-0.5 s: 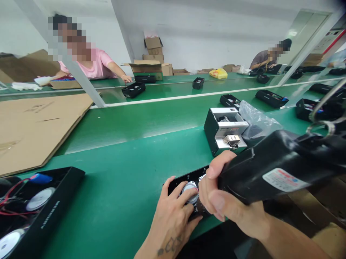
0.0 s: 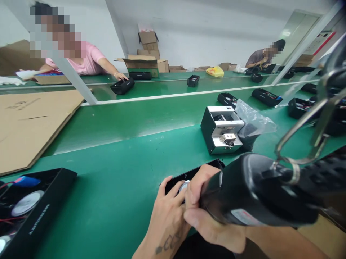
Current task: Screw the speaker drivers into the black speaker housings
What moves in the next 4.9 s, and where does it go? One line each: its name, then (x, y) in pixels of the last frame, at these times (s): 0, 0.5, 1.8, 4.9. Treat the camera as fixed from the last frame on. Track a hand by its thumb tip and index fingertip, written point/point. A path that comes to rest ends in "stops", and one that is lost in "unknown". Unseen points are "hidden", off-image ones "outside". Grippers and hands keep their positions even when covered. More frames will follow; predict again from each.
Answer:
black electric screwdriver: (241, 193) (249, 161) outside (250, 128)
black speaker housing with two drivers: (192, 189) (193, 188) (196, 182) (196, 182)
right hand: (172, 231)/(192, 201) (219, 171)/(221, 165) outside/(327, 154) (230, 158)/(229, 160)

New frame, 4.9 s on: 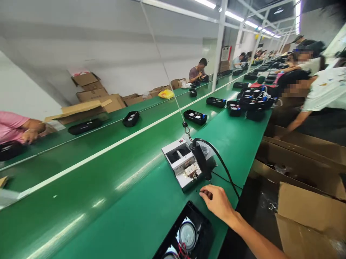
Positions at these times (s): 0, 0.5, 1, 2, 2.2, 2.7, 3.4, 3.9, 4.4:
black speaker housing with two drivers: (181, 241) (181, 241) outside (91, 190) stops
right hand: (201, 191)/(201, 193) (186, 190)/(184, 195) (177, 164)/(173, 163) unknown

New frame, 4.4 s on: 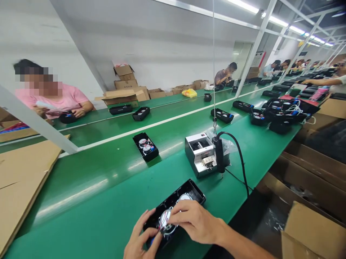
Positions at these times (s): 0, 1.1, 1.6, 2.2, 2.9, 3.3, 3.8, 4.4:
black electric screwdriver: (219, 155) (219, 155) (219, 155) (219, 155) (219, 155) (219, 155) (219, 155) (228, 155)
black speaker housing with two drivers: (173, 212) (176, 215) (174, 208) (170, 204) (171, 203) (176, 206) (177, 214) (177, 212)
left hand: (159, 230)/(157, 236) (168, 244)/(174, 238) (172, 235)/(173, 231) (169, 222)/(159, 226) (170, 223)/(162, 227) (172, 232)/(171, 230) (174, 238)/(172, 241) (173, 234)/(172, 241)
right hand: (174, 221)/(166, 228) (190, 235)/(183, 237) (180, 231)/(173, 225) (173, 221)/(173, 212) (171, 223)/(169, 216) (175, 225)/(172, 220) (219, 163)/(222, 152) (216, 154)/(219, 153)

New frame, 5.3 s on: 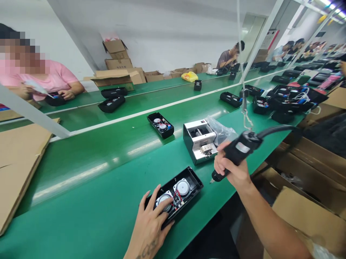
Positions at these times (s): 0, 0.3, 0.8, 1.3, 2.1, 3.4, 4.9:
black electric screwdriver: (235, 155) (227, 178) (216, 177) (217, 154) (217, 129) (186, 191) (195, 184)
left hand: (174, 216)/(168, 221) (175, 217)/(167, 221) (175, 218)/(168, 221) (176, 218)/(170, 221) (176, 208)/(172, 214) (179, 209)/(178, 205) (179, 210)/(179, 208)
right hand: (221, 159)/(221, 151) (205, 186)/(209, 179) (194, 185)/(197, 179) unknown

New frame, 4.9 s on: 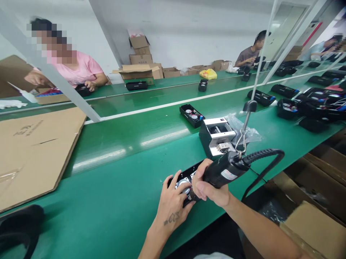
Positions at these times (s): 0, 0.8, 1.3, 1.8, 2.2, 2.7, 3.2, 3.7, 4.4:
black electric screwdriver: (217, 175) (236, 172) (246, 179) (240, 176) (235, 175) (238, 173) (231, 168) (230, 167) (225, 167)
right hand: (197, 186)/(199, 179) (213, 182)/(215, 177) (222, 189)/(223, 182) (216, 188)/(217, 180) (212, 188)/(212, 179) (215, 183)/(217, 177) (211, 176)/(213, 172) (212, 174)/(213, 170) (203, 178)/(206, 172)

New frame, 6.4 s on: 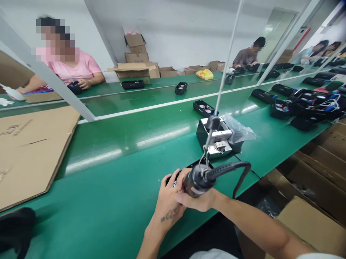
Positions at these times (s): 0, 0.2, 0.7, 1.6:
black electric screwdriver: (196, 181) (246, 160) (237, 145) (230, 139)
black speaker housing with two drivers: (188, 180) (189, 180) (186, 172) (184, 172)
left hand: (188, 195)/(192, 184) (187, 198)/(186, 197) (181, 183)/(173, 183) (181, 181)/(177, 181)
right hand: (174, 202)/(184, 195) (216, 167)/(219, 163) (227, 153)/(234, 145) (179, 181)/(178, 170)

